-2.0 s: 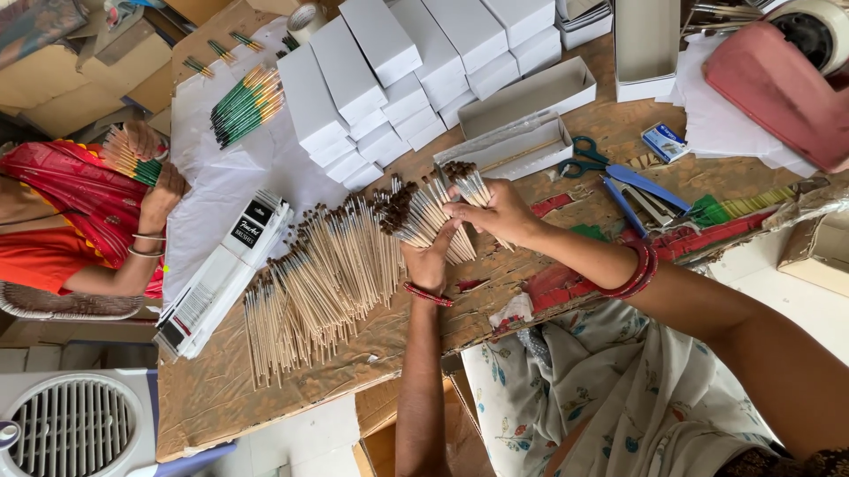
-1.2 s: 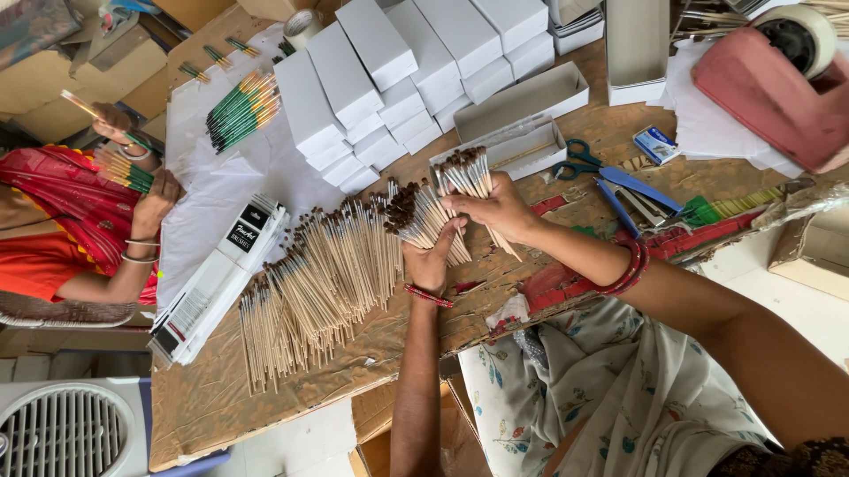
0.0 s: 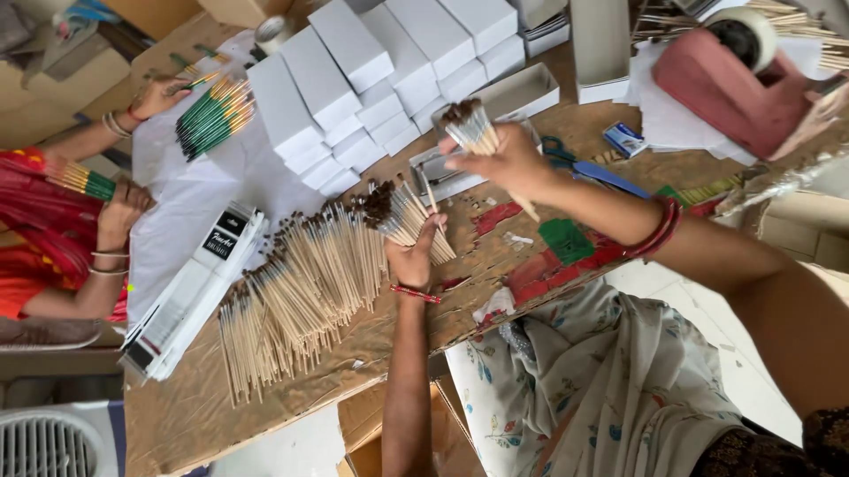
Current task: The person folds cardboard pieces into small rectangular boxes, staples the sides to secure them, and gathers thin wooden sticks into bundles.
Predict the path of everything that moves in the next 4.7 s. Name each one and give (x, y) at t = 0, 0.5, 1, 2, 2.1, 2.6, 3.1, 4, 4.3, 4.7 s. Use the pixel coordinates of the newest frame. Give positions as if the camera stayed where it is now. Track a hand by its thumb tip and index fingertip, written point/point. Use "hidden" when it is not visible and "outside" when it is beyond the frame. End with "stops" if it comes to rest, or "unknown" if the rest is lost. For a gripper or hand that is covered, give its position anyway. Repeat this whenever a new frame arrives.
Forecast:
small bundle of wooden paintbrushes: (480, 143) (469, 241) (452, 163) (477, 149) stops
fanned bunch of wooden paintbrushes: (405, 219) (395, 223) (400, 224) (393, 232) (393, 229) (394, 230) (396, 233) (395, 237) stops
left hand: (432, 218)/(429, 208) (422, 217)/(419, 207) (427, 224)/(421, 211) (420, 230)/(410, 217) (421, 230)/(410, 216) (421, 230)/(411, 218) (421, 231)/(415, 218) (419, 235)/(415, 225) (423, 235)/(417, 226) (414, 236)/(406, 225)
right hand: (456, 160)/(448, 147) (452, 244)/(443, 236) (449, 179)/(440, 160) (421, 195)/(409, 189) (423, 192)/(411, 187) (416, 206)/(409, 198) (418, 211)/(409, 196) (421, 206)/(410, 195) (418, 219)/(408, 205) (418, 207)/(413, 198)

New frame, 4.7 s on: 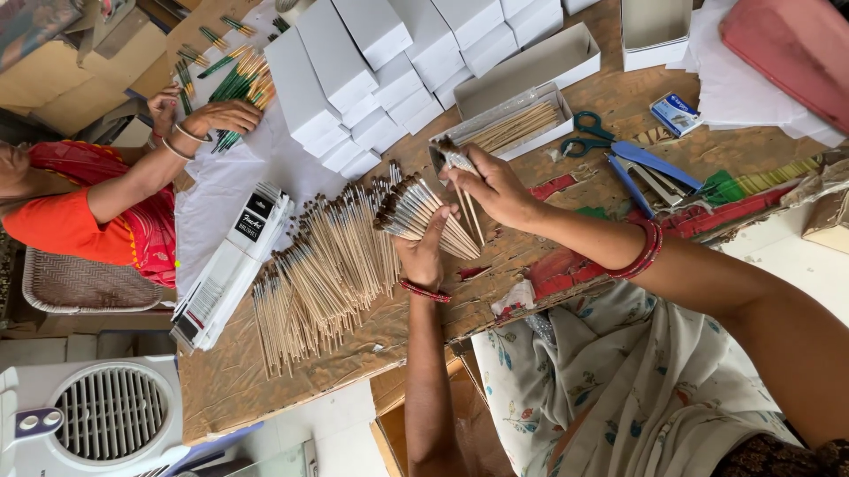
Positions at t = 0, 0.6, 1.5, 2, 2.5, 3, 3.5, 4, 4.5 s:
bundle of wooden paintbrushes: (460, 172) (473, 168) stops
right hand: (448, 181)/(443, 171) (456, 180)/(446, 152) (458, 177)/(451, 147) (457, 182)/(451, 159) stops

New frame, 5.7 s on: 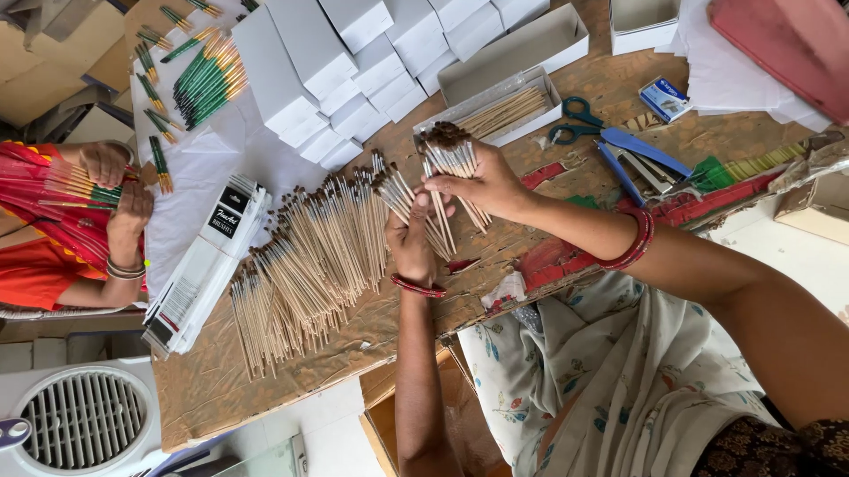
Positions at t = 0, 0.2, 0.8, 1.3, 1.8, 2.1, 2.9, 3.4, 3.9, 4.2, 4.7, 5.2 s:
bundle of wooden paintbrushes: (456, 167) (452, 179) (449, 181) (444, 182) (439, 189) (429, 183) (406, 156) (435, 147) (473, 111) stops
thick bunch of wooden paintbrushes: hidden hidden hidden hidden hidden hidden (352, 202) (337, 170) (402, 184) stops
left hand: (422, 201)/(426, 187) (407, 199)/(411, 185) (410, 201)/(411, 173) (413, 200)/(418, 174) (416, 202)/(404, 171) (407, 197)/(407, 173) (380, 205)/(330, 219) (345, 201)/(329, 202) (439, 200)/(430, 173) (432, 189)/(420, 169) (436, 185)/(420, 165) (444, 188)/(427, 167)
right hand: (435, 182)/(426, 153) (436, 190)/(425, 172) (437, 198)/(426, 181) (431, 202)/(422, 180) (432, 203)/(422, 182) (429, 214)/(423, 196) (419, 151)/(406, 136) (415, 143)/(405, 137) (421, 186)/(400, 150) (423, 171)/(411, 152) (433, 144)/(420, 128) (433, 148)/(422, 138)

